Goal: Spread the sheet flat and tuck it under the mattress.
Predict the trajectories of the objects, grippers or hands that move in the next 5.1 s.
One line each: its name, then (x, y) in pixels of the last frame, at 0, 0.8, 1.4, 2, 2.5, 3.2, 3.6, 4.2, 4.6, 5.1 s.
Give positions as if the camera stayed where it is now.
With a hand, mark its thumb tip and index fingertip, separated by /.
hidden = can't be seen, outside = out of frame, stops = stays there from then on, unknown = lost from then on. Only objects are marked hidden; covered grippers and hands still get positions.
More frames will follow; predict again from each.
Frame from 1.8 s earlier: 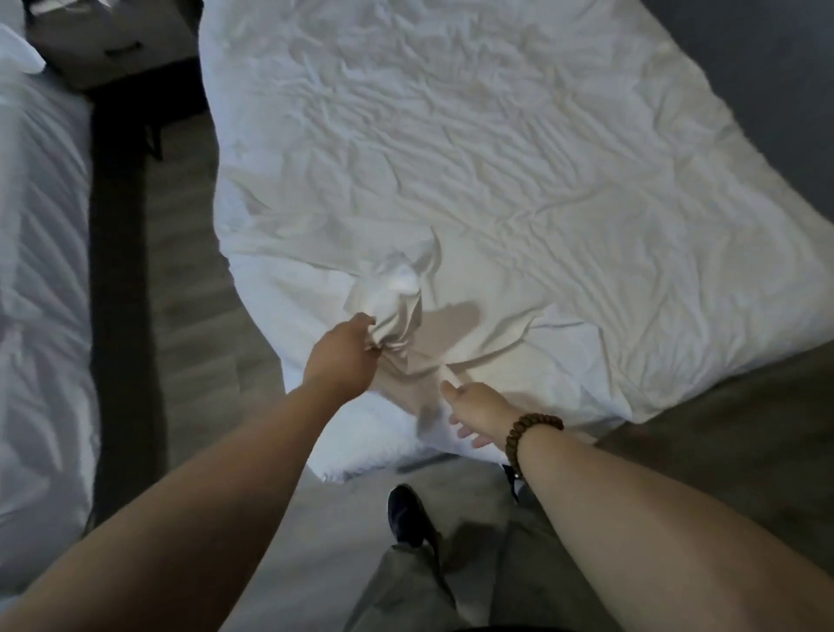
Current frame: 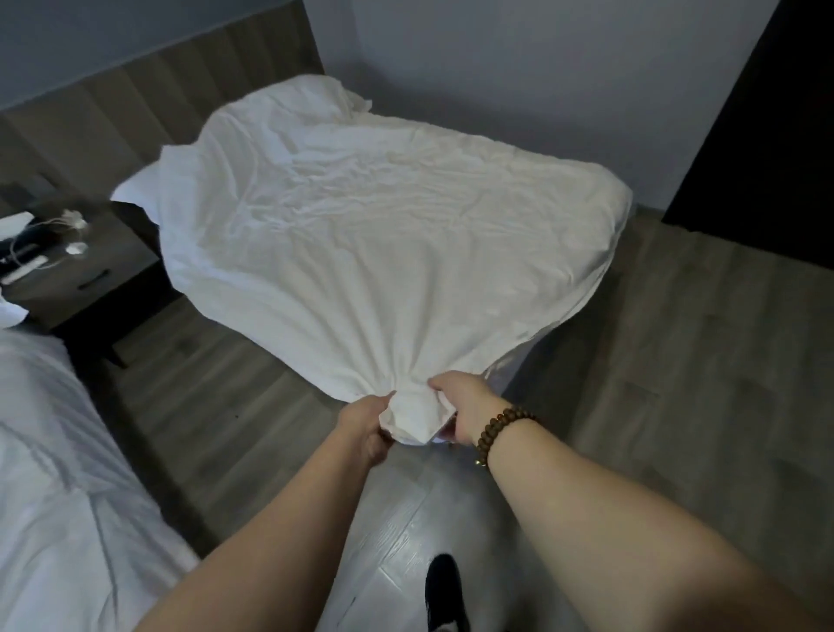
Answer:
white bed sheet: (384, 228) (340, 253) (267, 251) (263, 248) (230, 239) (231, 228) (232, 220) (230, 211) (218, 204) (212, 198)
left hand: (394, 395)/(401, 397) (343, 404)/(352, 403) (320, 395)/(334, 395) (281, 386)/(289, 384) (264, 374)/(279, 374) (233, 343)/(247, 349) (237, 326)/(250, 328) (195, 310)/(206, 315) (192, 296)/(206, 304) (174, 277)/(183, 277)
right hand: (426, 381)/(430, 390) (439, 433)/(445, 433) (369, 432)/(370, 432) (373, 445)/(362, 445) (290, 417)/(293, 405) (262, 382)/(256, 393) (247, 364)/(250, 360) (240, 357)/(241, 358) (214, 317)/(215, 317) (209, 316)/(208, 314)

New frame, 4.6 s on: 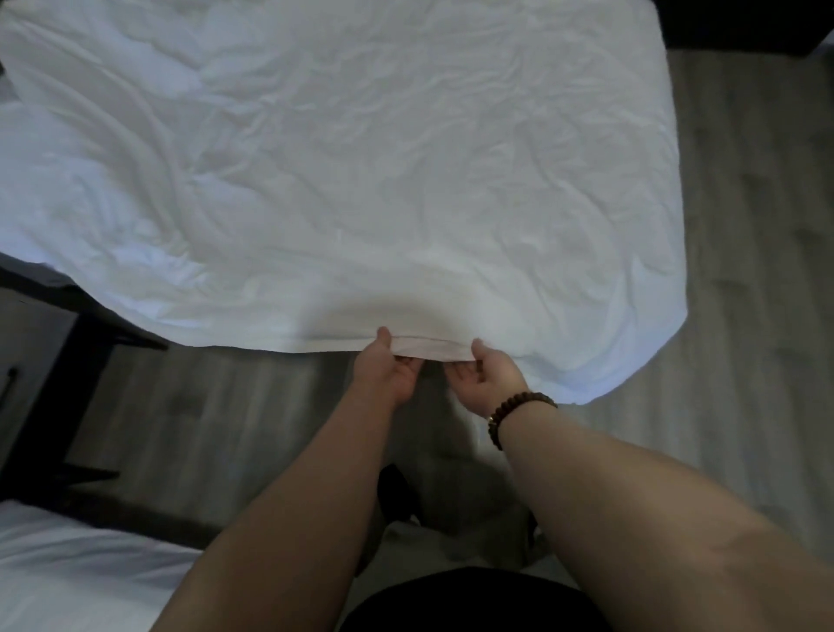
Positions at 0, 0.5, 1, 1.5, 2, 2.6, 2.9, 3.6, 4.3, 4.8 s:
white bed sheet: (358, 163) (329, 158) (336, 159) (268, 146) (220, 155) (205, 146) (166, 133) (74, 138) (5, 126) outside
left hand: (392, 328)/(404, 330) (302, 318)/(309, 311) (298, 325)/(314, 326) (220, 313)/(239, 317) (177, 295)/(197, 294) (105, 292)/(134, 300) (64, 244)/(92, 249) outside/(12, 256) outside outside
right hand: (468, 340)/(454, 339) (468, 341)/(458, 339) (373, 328)/(358, 331) (369, 324)/(364, 321) (239, 315)/(231, 313) (182, 290)/(173, 299) (172, 289)/(165, 286) (50, 288)/(49, 285) outside/(3, 279) outside

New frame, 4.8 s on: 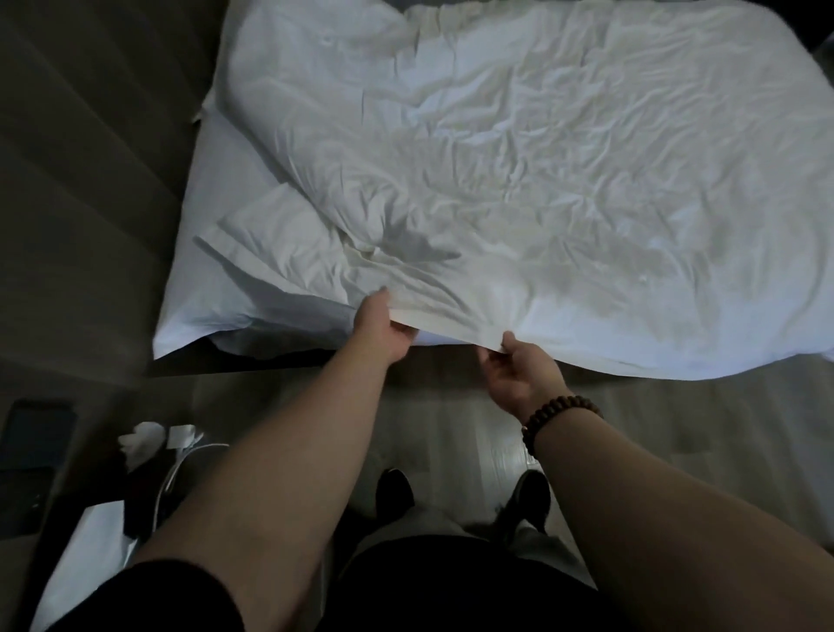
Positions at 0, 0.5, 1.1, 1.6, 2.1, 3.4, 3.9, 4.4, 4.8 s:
white bed sheet: (534, 176) (491, 191) (472, 199) (416, 211) (350, 227) (487, 198) stops
left hand: (394, 288)/(404, 288) (306, 324)/(318, 322) (246, 288)/(276, 288) (104, 289)/(140, 285) (152, 347)/(168, 339) (211, 342)/(222, 341) (606, 262)/(609, 265) outside outside
right hand: (497, 335)/(490, 326) (452, 343)/(443, 348) (411, 347)/(406, 344) (365, 352)/(355, 359) (268, 356)/(274, 362) (348, 333)/(339, 333) (680, 309)/(662, 306) outside outside

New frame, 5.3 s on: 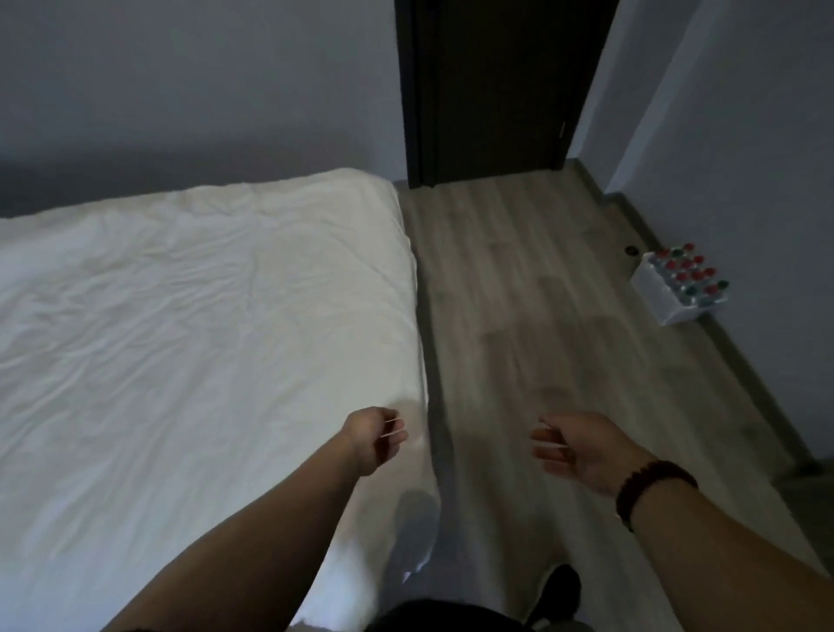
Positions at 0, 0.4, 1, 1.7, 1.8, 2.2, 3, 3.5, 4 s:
white bed sheet: (189, 365) (189, 365) (189, 365) (189, 365) (189, 365) (189, 365) (281, 158) (270, 138) (218, 126)
left hand: (393, 420)/(400, 421) (438, 328)/(444, 327) (427, 151)/(432, 147) (378, 141)/(378, 138) (374, 135)/(374, 134) (362, 135)/(362, 147) (355, 141)/(357, 145) (371, 126)/(375, 133) (311, 120)/(311, 135)
right hand: (542, 419)/(536, 421) (554, 245)/(552, 250) (479, 103)/(479, 104) (364, 73)/(364, 73) (356, 72)/(357, 73) (336, 119)/(338, 122) (318, 139)/(327, 151) (337, 132)/(342, 135) (281, 108)/(284, 119)

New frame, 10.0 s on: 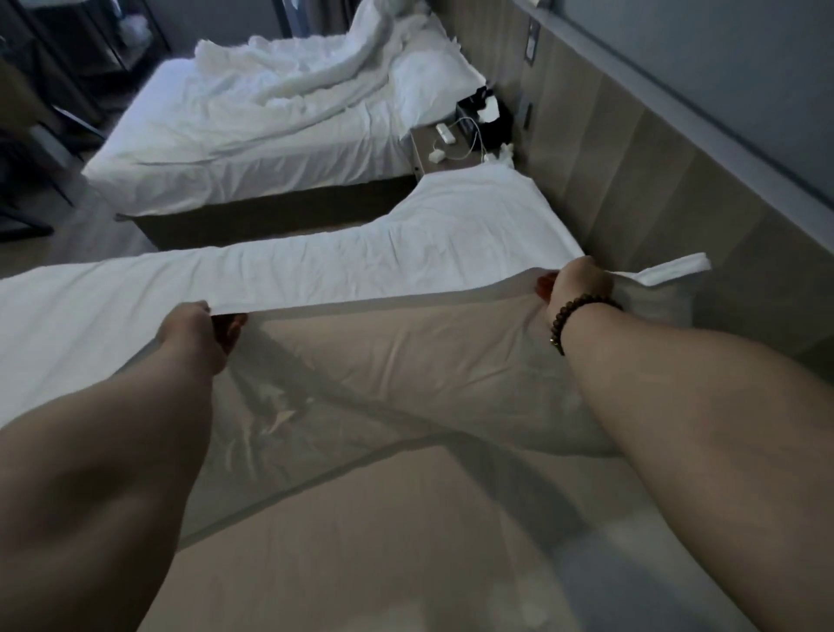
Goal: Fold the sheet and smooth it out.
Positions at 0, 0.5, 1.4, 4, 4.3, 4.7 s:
white bed sheet: (339, 306) (342, 293) (257, 352) outside outside outside
right hand: (580, 265)/(558, 270) (495, 249)/(510, 253) (339, 349)/(343, 352) (39, 501)/(67, 480) (27, 425)/(14, 417) (71, 348)/(76, 339)

